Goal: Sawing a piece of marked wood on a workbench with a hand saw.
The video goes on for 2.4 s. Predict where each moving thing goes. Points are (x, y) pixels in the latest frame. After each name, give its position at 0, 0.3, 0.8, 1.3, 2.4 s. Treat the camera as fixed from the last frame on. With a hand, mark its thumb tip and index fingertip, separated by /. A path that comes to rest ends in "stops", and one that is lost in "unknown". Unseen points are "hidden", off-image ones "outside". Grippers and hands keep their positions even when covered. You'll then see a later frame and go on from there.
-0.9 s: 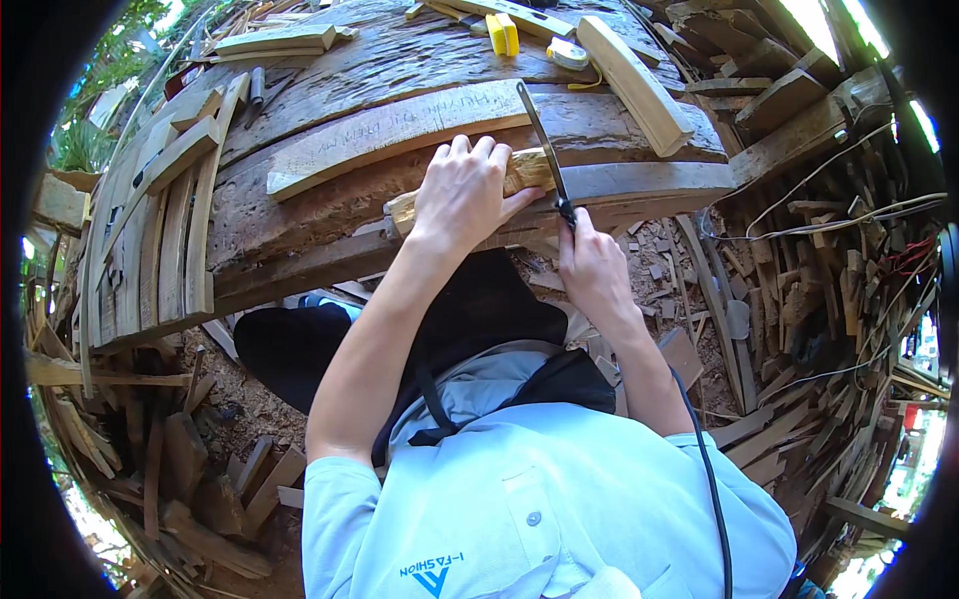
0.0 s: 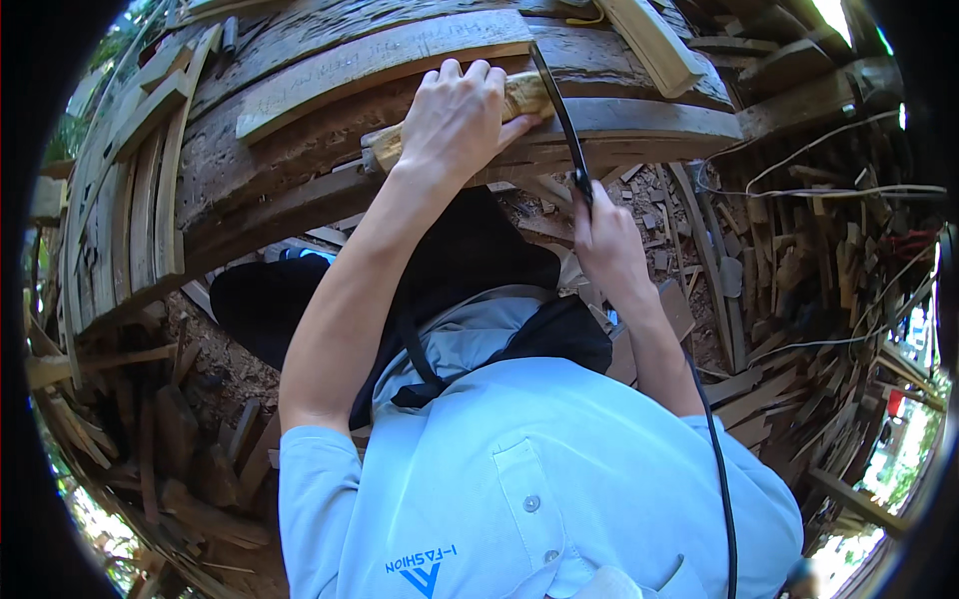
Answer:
hand saw with black handle: (566, 123) (555, 101) (579, 137) (562, 102) (591, 72)
right hand: (579, 196)/(580, 199) (568, 175)/(572, 179) (604, 209)/(608, 210) (583, 164)/(591, 177) (617, 151)/(609, 150)

